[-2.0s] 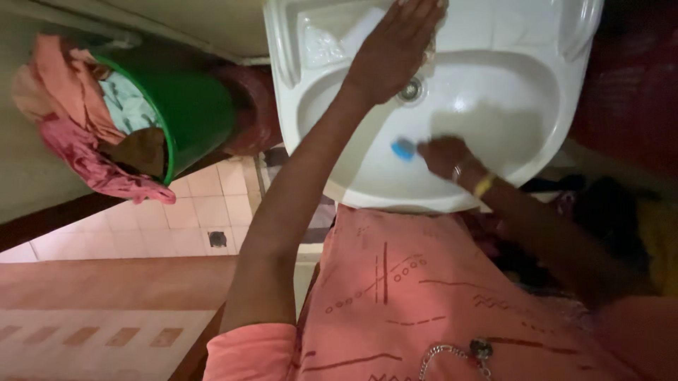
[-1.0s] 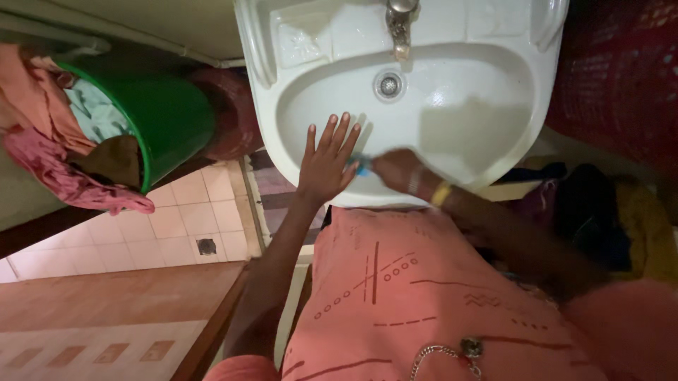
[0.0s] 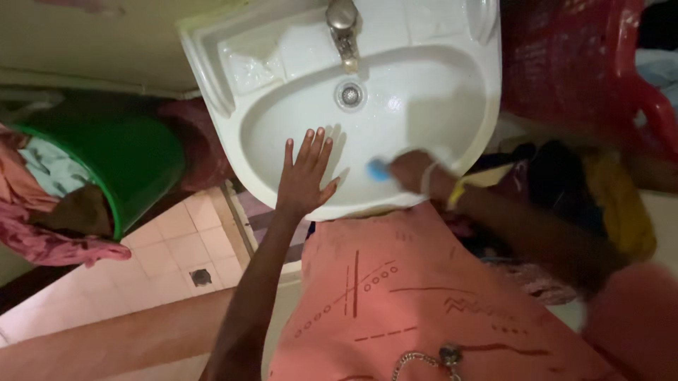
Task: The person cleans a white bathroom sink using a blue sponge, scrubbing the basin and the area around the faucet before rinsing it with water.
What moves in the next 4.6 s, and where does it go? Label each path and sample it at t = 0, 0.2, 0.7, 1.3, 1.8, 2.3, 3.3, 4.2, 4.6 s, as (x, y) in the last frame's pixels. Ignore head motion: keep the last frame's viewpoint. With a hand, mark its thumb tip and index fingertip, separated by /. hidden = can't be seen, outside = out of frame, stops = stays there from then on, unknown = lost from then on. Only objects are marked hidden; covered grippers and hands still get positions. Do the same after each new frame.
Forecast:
blue scrub brush with handle: (382, 169) (392, 164) (339, 178) (368, 127) (363, 86) (354, 77) (381, 60) (395, 57) (416, 55)
left hand: (335, 180)/(329, 139) (335, 181)/(331, 140) (337, 185)/(330, 142) (335, 180)/(326, 141) (335, 160)/(330, 130) (343, 105)/(352, 105) (387, 95)/(377, 65) (350, 57)/(340, 3) (351, 60)/(344, 3)
right hand: (391, 171)/(406, 175) (403, 163)/(401, 160) (365, 174)/(360, 174) (381, 136)/(383, 144) (370, 92)/(366, 103) (363, 85)/(362, 97) (395, 74)/(387, 86) (405, 64)/(400, 74) (424, 60)/(421, 67)

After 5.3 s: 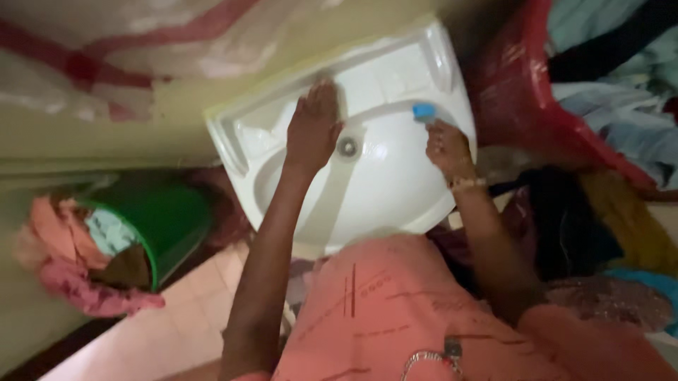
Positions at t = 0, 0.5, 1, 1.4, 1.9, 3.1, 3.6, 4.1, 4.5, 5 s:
blue scrub brush with handle: (426, 115) (427, 120) (397, 120) (368, 122) (346, 136) (358, 124) hidden hidden hidden hidden
left hand: (340, 124)/(329, 87) (335, 126)/(328, 88) (324, 120)/(329, 92) (329, 129)/(324, 92) (328, 123)/(335, 91) (327, 123)/(333, 91) (323, 121)/(339, 86) (329, 117)/(349, 89) (329, 112)/(349, 86) (327, 112)/(346, 83)
right hand: (444, 131)/(437, 136) (436, 133)/(432, 136) (405, 125)/(400, 132) (381, 124)/(379, 131) (360, 132)/(359, 139) (369, 126)/(366, 136) (337, 146)/(334, 152) (318, 152)/(317, 160) (281, 188)/(290, 194) (283, 193)/(281, 189)

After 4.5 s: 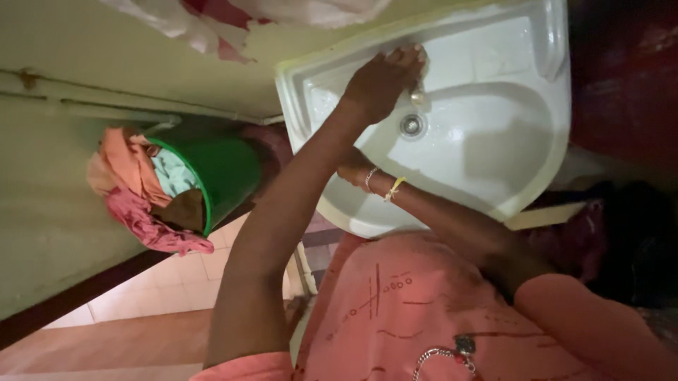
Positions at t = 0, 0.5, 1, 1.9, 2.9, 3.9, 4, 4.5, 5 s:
blue scrub brush with handle: hidden hidden hidden (477, 104) (488, 103) (408, 112) (432, 113) (517, 49) (437, 83)
left hand: (391, 85)/(419, 59) (388, 85)/(415, 56) (383, 92)/(412, 59) (385, 93)/(406, 58) (386, 91)/(406, 59) (386, 94)/(404, 62) (385, 99)/(404, 65) (402, 111)/(402, 64) (407, 100)/(405, 61)
right hand: (324, 158)/(333, 166) (325, 163)/(324, 159) (364, 120)/(359, 125) (488, 109)/(482, 115) (501, 110)/(494, 114) (421, 122)/(419, 133) (443, 124)/(436, 136) (516, 70)/(517, 69) (459, 96)/(459, 96)

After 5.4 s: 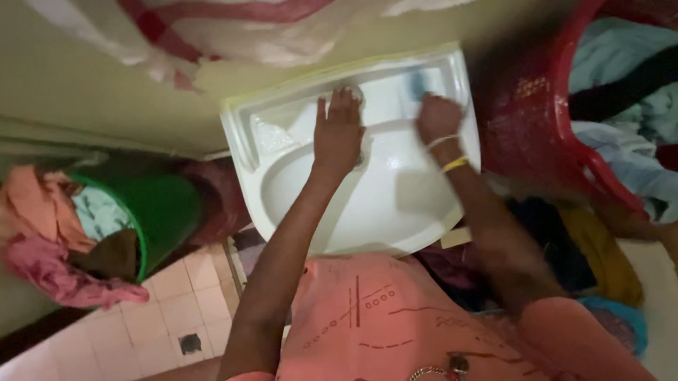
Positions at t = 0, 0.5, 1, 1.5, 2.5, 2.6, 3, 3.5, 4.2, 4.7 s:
blue scrub brush with handle: (418, 89) (432, 95) (467, 76) (460, 90) (421, 75) (445, 71) (416, 75) (449, 74) (415, 74) (423, 85)
right hand: (425, 107)/(424, 108) (443, 115)/(445, 117) (477, 100)/(479, 108) (468, 112)/(470, 113) (423, 96)/(432, 100) (438, 86)/(444, 95) (423, 89)/(422, 97) (444, 93)/(441, 100) (434, 93)/(436, 98) (427, 95)/(433, 106)

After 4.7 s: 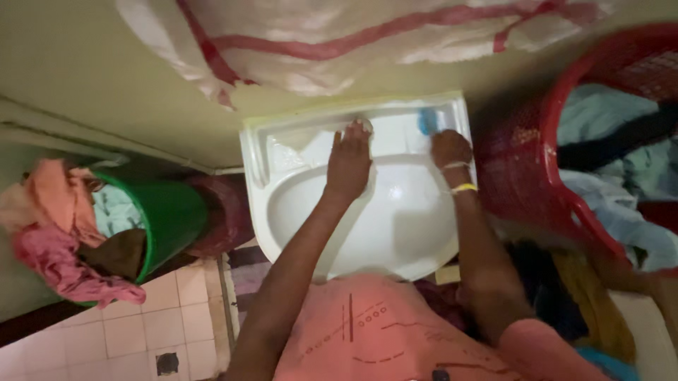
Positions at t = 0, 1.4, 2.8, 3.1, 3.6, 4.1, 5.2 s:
blue scrub brush with handle: (428, 124) (388, 98) (426, 113) (416, 116) (307, 105) (286, 111) (278, 149)
left hand: (369, 162)/(364, 130) (384, 166)/(368, 128) (377, 174)/(362, 134) (380, 176)/(362, 133) (378, 166)/(371, 165) (373, 168)/(361, 159) (374, 189)/(367, 161)
right hand: (431, 133)/(436, 143) (401, 108)/(405, 108) (427, 135)/(432, 142) (422, 130)/(426, 136) (324, 109)/(325, 111) (307, 114)/(306, 112) (295, 154)/(302, 155)

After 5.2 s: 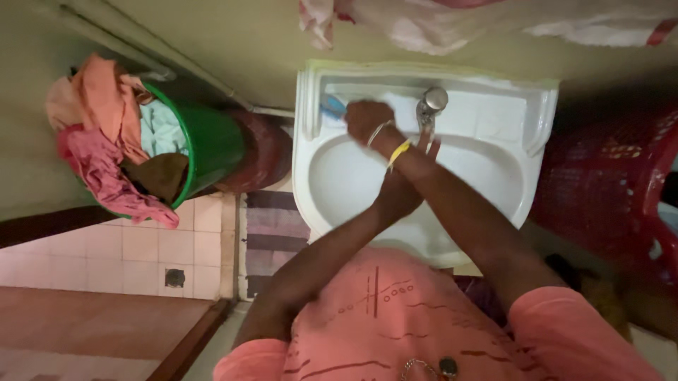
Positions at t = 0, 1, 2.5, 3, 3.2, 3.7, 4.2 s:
blue scrub brush with handle: (336, 109) (450, 159) (434, 144) (429, 139) (436, 122) (425, 141) (432, 127)
left hand: (430, 174)/(433, 142) (418, 137)/(440, 107) (413, 132)/(436, 108) (410, 134)/(432, 108) (412, 134)/(433, 109) (407, 134)/(438, 107) (402, 134)/(433, 108)
right hand: (352, 118)/(358, 121) (451, 172)/(454, 175) (449, 149)/(445, 156) (444, 146)/(439, 156) (441, 136)/(438, 144) (438, 149)/(438, 160) (439, 140)/(434, 151)

